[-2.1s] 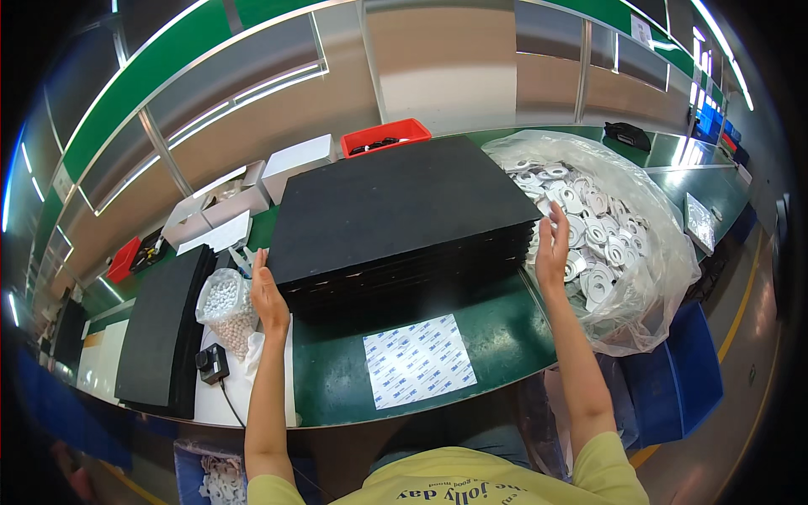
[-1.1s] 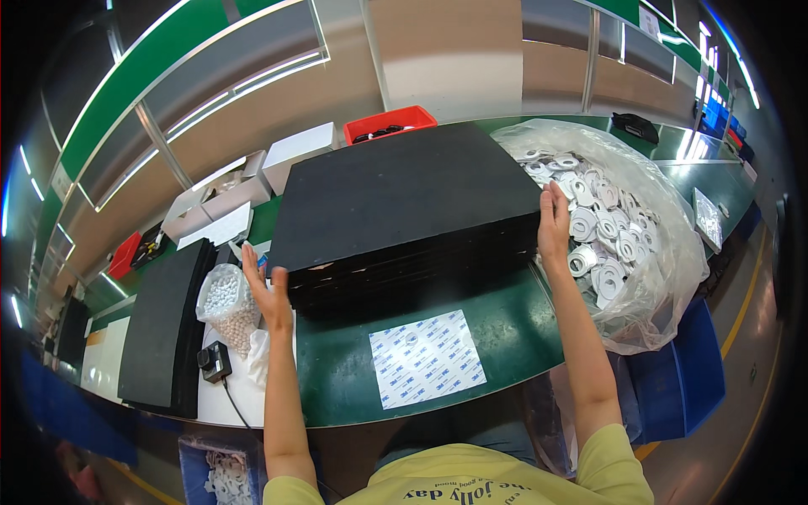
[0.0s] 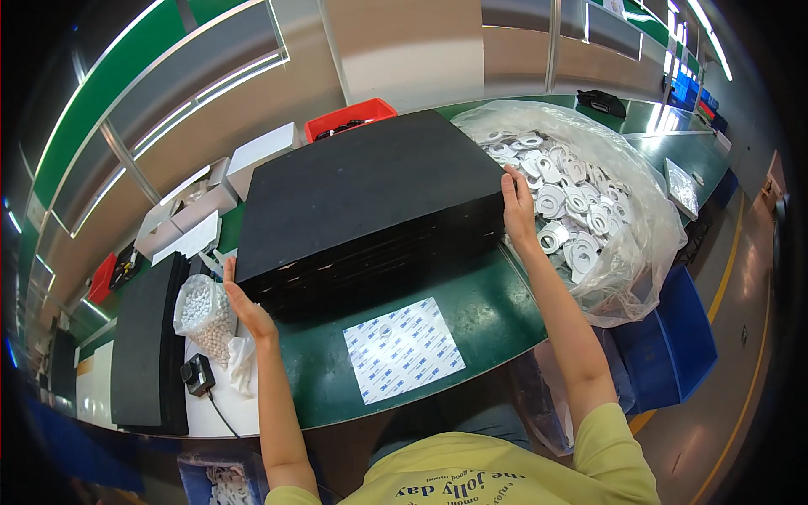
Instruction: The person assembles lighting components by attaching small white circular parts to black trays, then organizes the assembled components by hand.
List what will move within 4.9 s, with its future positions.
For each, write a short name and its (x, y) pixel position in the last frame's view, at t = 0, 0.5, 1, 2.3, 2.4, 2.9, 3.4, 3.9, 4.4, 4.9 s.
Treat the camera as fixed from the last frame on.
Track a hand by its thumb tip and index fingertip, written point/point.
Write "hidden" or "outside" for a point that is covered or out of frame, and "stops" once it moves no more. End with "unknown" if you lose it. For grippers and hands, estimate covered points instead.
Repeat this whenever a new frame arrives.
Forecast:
black tray: (366, 189) (334, 197) (357, 185) stops
white plastic ring plate: hidden hidden hidden (469, 267) (465, 268) (370, 311) (364, 325) (371, 259) (362, 263) (343, 256)
handful of small white caps: hidden hidden hidden (247, 328) (293, 327) (312, 320) (306, 315) (314, 315) (311, 311) (304, 310)
left hand: (224, 285)/(230, 258) (207, 284)/(221, 256) (225, 280)/(222, 259) (229, 299)/(235, 311) (285, 303)/(291, 322) (315, 295)/(322, 288) (309, 291)/(313, 282) (319, 289)/(324, 286) (315, 287)/(322, 291) (295, 284)/(309, 300)
right hand: (508, 175)/(505, 167) (500, 176)/(487, 164) (535, 177)/(530, 169) (456, 283)/(457, 279) (448, 285)/(450, 282) (352, 322)/(354, 317) (347, 325)/(347, 320) (341, 276)/(343, 273) (333, 277)/(336, 274) (308, 278)/(311, 273)

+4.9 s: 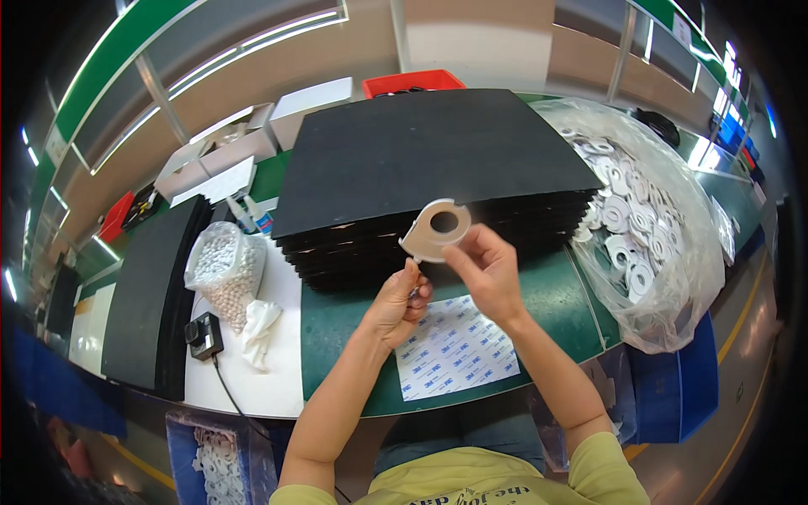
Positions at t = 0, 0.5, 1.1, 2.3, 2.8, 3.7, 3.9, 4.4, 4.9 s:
white plastic ring plate: (437, 229) (301, 169) (305, 179) stops
white plastic ring plate: hidden hidden hidden (445, 302) (477, 262) (403, 196) (361, 148) (342, 169) (342, 169)
handful of small white caps: (412, 294) (374, 306) (432, 300) (417, 301) (422, 304) (414, 292) (405, 300) (438, 301) (498, 309)
left hand: (407, 255)/(420, 280) (379, 289)/(388, 276) (441, 264)/(450, 259) (426, 263)/(434, 256) (439, 267)/(445, 258) (416, 259)/(431, 262) (415, 277)/(425, 267) (445, 269)/(452, 268) (500, 269)/(508, 279)
right hand: (446, 250)/(449, 243) (276, 168)/(287, 165) (622, 202)/(626, 197) (472, 309)/(473, 305) (495, 273)/(492, 272) (430, 206)/(436, 184) (364, 141)/(376, 122) (448, 143)/(446, 132) (671, 296)/(676, 277)

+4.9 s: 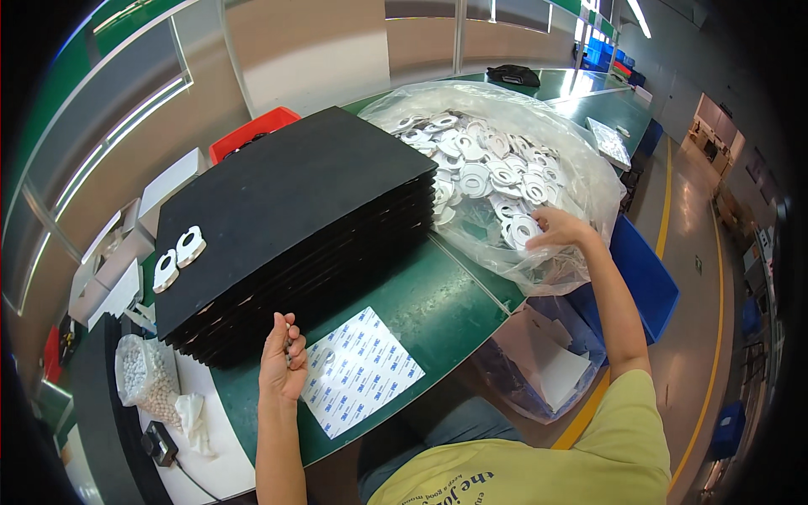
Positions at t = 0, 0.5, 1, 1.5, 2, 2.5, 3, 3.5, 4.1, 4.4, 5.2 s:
white plastic ring plate: (521, 232) (474, 195) (472, 204) (472, 204) (472, 204) (472, 204) (472, 204) hidden hidden hidden hidden
white plastic ring plate: hidden hidden hidden hidden hidden hidden hidden hidden hidden (510, 173) (397, 278)
large clear bag of white ring plates: (502, 179) (502, 179) (507, 178) (515, 174) (516, 169) (510, 172) (499, 169) (507, 150) (503, 168) stops
handful of small white caps: (289, 350) (310, 350) (324, 340) (350, 301) (354, 284) (345, 258) (335, 260) (329, 315) (314, 331) (311, 344) (254, 367)
left hand: (273, 314)/(290, 318) (295, 313)/(311, 316) (306, 301)/(323, 303) (331, 265)/(347, 264) (335, 256)/(350, 255) (328, 233)/(342, 233) (317, 234)/(331, 233) (311, 276)/(329, 278) (301, 292)/(313, 282) (312, 308)/(312, 295) (250, 334)/(259, 327)
right hand: (530, 242)/(532, 218) (490, 198)/(497, 187) (591, 187)/(596, 189) (603, 166)/(605, 158) (592, 133)/(590, 127) (583, 138)/(585, 136) (572, 118)/(574, 116) (563, 76)/(563, 68) (539, 167)/(538, 161) (516, 164)/(519, 159) (384, 297)/(382, 271)

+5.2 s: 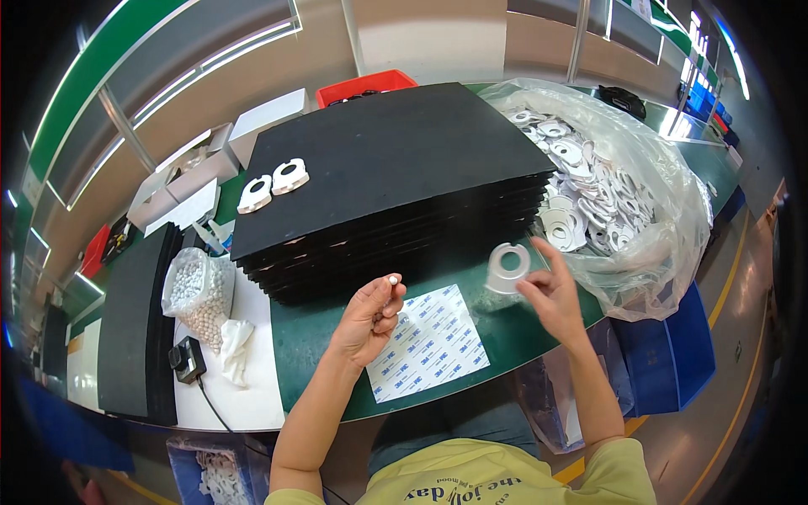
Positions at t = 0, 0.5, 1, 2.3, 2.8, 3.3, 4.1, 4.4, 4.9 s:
white plastic ring plate: (506, 269) (400, 304) (426, 248) (319, 158) stops
white plastic ring plate: hidden hidden hidden hidden hidden hidden (585, 228) (447, 293) (397, 311)
handful of small white caps: (377, 318) (343, 303) (353, 306) (342, 305) (328, 305) (359, 298) (367, 306) (362, 306) (350, 302)
left hand: (387, 283)/(397, 278) (348, 268)/(352, 258) (362, 270)/(367, 259) (351, 278)/(360, 263) (331, 280)/(345, 268) (355, 261)/(374, 265) (377, 272)/(384, 263) (370, 271)/(380, 265) (353, 268)/(360, 260)
right hand: (524, 282)/(527, 257) (404, 310)/(407, 304) (416, 262)/(414, 263) (304, 140)/(315, 134) (217, 208)/(224, 193) (378, 167)/(377, 144) (593, 215)/(589, 210) (456, 296)/(454, 288) (405, 312)/(406, 304)

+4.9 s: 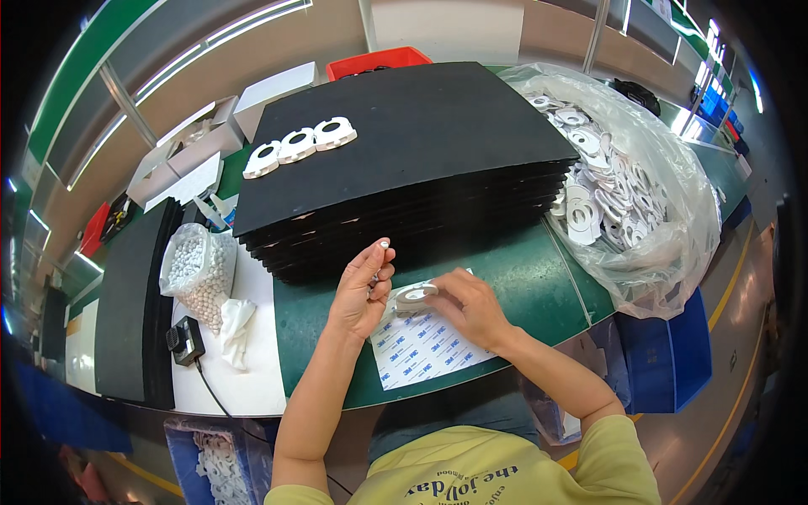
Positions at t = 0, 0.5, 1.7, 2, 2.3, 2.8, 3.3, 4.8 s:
black tray: (398, 129) (398, 129) (398, 129) (398, 129) (414, 133) (393, 131) (404, 132) (405, 133)
white plastic ring plate: (415, 297) (446, 228) (374, 116) stops
handful of small white caps: (372, 287) (384, 294) (366, 293) (382, 294) (400, 296) (370, 300) (387, 297) (379, 308)
left hand: (378, 248)/(384, 239) (407, 260)/(409, 246) (363, 245)/(382, 254) (385, 253)/(400, 254) (405, 254)/(418, 257) (376, 259)/(387, 261) (394, 261)/(406, 259) (395, 263)/(399, 261)
right hand: (433, 300)/(435, 291) (460, 234)/(457, 235) (377, 89)/(388, 94) (493, 81)/(493, 71) (599, 171)/(583, 108) (584, 175)/(552, 101) (593, 179)/(564, 105) (488, 294)/(481, 287)

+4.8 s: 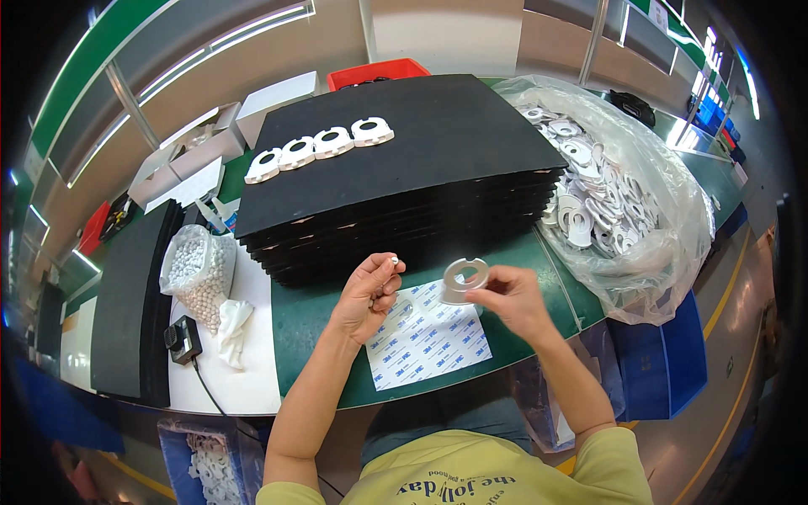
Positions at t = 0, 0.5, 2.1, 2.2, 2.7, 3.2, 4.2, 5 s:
white plastic ring plate: (463, 280) (405, 295) (417, 120) stops
white plastic ring plate: hidden hidden hidden hidden (592, 222) (533, 220) (436, 227) (431, 174)
handful of small white caps: (374, 300) (363, 290) (381, 293) (383, 290) (400, 291) (379, 295) (384, 295) (389, 279)
left hand: (389, 260)/(393, 258) (372, 253)/(380, 242) (395, 264)/(402, 254) (388, 253)/(399, 254) (412, 256)/(416, 244) (394, 259)/(401, 247) (397, 256)/(406, 246) (390, 248)/(405, 250)
right hand: (474, 290)/(467, 284) (420, 298)/(419, 290) (431, 100)/(434, 101) (454, 96)/(454, 97) (590, 231)/(605, 223) (549, 239)/(549, 233) (444, 248)/(445, 247) (452, 196)/(455, 180)

